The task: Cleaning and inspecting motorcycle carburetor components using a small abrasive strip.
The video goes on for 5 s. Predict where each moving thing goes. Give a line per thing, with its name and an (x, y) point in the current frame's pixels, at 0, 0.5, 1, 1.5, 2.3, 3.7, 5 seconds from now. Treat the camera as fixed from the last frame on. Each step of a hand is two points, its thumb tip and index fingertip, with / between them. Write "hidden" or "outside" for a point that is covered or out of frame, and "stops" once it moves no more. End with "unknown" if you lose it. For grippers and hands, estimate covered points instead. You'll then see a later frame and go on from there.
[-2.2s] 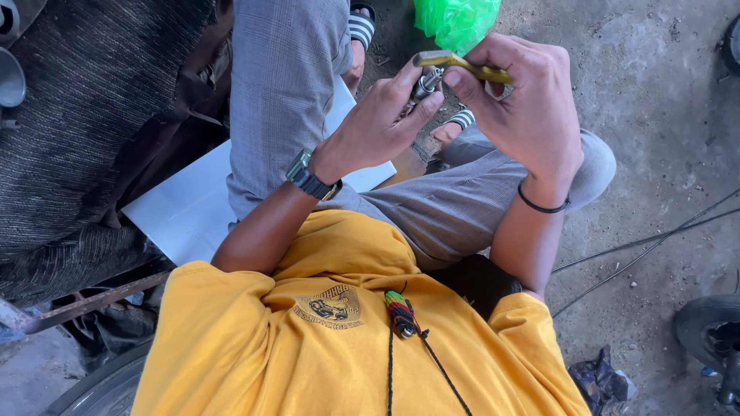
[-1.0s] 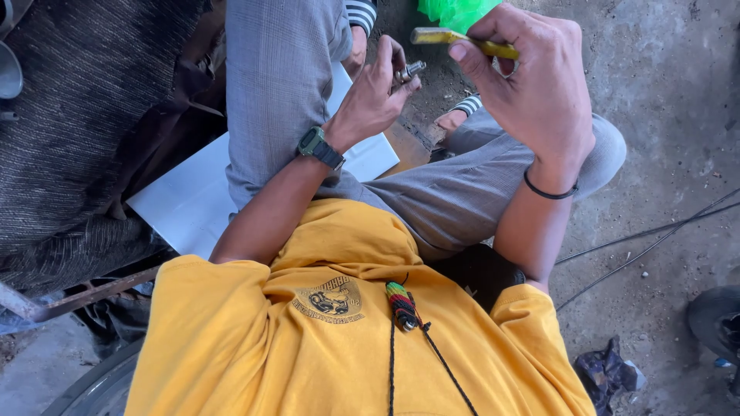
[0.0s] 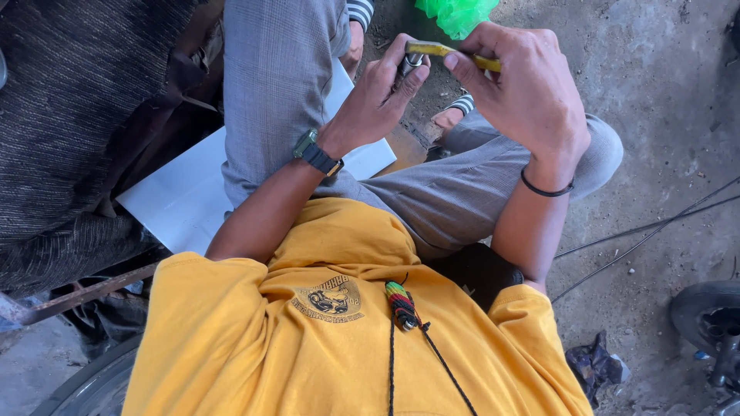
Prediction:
yellow-handled wire brush: (458, 54) (463, 52) (478, 42) (471, 46) (449, 56) (440, 64) (428, 66)
small cylindrical metal part: (410, 65) (410, 63) (410, 63) (413, 68) (411, 74) (414, 88) (410, 94)
left hand: (427, 70)/(427, 65) (426, 73)/(428, 69) (426, 73)/(427, 72) (430, 73)/(427, 75) (430, 79)/(429, 66) (436, 90)/(428, 91) (430, 99)/(428, 97)
right hand: (446, 54)/(462, 63) (456, 50)/(464, 58) (467, 39)/(483, 46) (462, 44)/(472, 54) (439, 59)/(450, 60) (430, 69)/(442, 61) (417, 75)/(429, 66)

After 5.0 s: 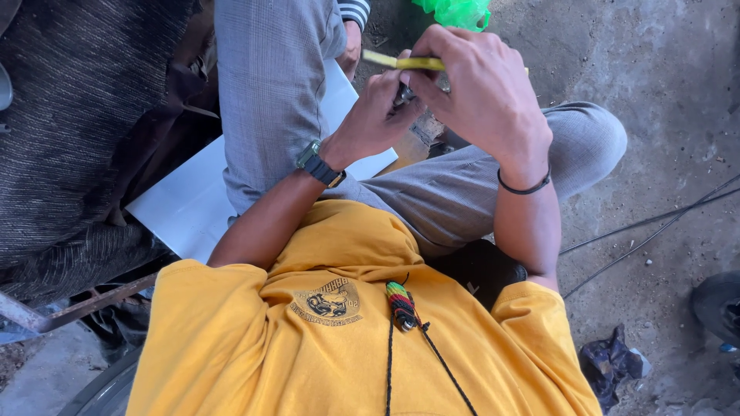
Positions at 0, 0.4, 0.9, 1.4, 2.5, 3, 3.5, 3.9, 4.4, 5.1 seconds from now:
yellow-handled wire brush: (419, 64) (426, 55) (434, 51) (433, 50) (430, 60) (425, 64) (425, 72) (424, 74) (430, 50) (410, 67)
small cylindrical metal part: (404, 92) (405, 86) (407, 84) (407, 75) (403, 82) (402, 88) (403, 114) (394, 140) (242, 190) hidden
left hand: (424, 97)/(422, 95) (427, 90)/(422, 81) (428, 91)/(422, 80) (419, 76)/(426, 81) (429, 92)/(431, 63) (425, 85)/(415, 94) (425, 117)/(413, 120) (415, 144)/(388, 146) (252, 183)/(255, 185) (242, 213)/(238, 236)
right hand: (407, 74)/(419, 64) (420, 64)/(431, 59) (420, 59)/(434, 51) (425, 61)/(427, 46) (415, 75)/(427, 58) (413, 75)/(418, 58) (416, 87)/(420, 66) (411, 89)/(419, 66) (412, 59)/(424, 51) (399, 81)/(413, 67)

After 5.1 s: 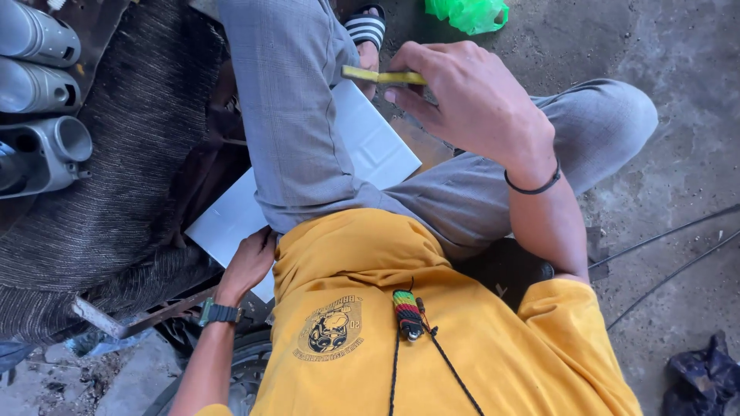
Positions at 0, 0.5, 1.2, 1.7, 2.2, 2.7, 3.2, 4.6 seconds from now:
yellow-handled wire brush: (399, 79) (383, 86) (404, 69) (403, 71) (407, 69) (406, 86) (396, 88) (410, 59)
left hand: (276, 231)/(275, 253) (271, 210)/(272, 235) (393, 163)/(380, 165) (379, 171)/(383, 172) (381, 173)/(383, 175) (229, 92)/(235, 83) (165, 65)/(142, 53) (212, 8)/(200, 34)
right hand: (390, 93)/(403, 78) (374, 100)/(380, 87) (387, 78)/(395, 68) (388, 82)/(397, 67) (391, 79)/(401, 68) (381, 98)/(401, 86) (371, 102)/(384, 93) (411, 73)/(395, 67)

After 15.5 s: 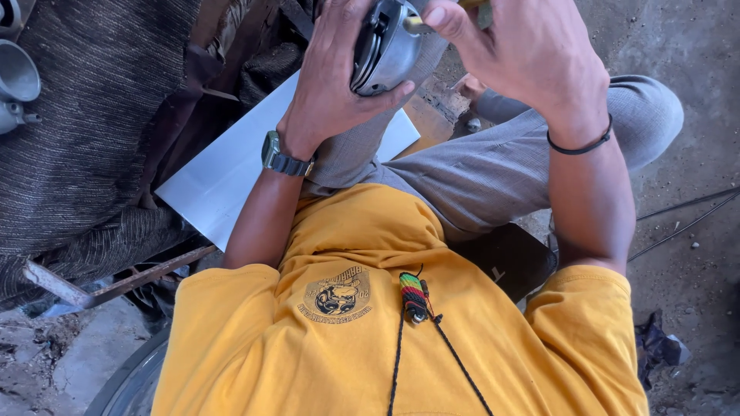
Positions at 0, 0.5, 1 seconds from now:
yellow-handled wire brush: (453, 9) (450, 47) (453, 52)
round metal housing with lever: (387, 44) (382, 61) (396, 64)
left hand: (414, 78)/outside (404, 99)/(377, 10) (389, 103)/(417, 14)
right hand: (435, 10)/(469, 3) (407, 63)/(426, 36) (414, 67)/outside

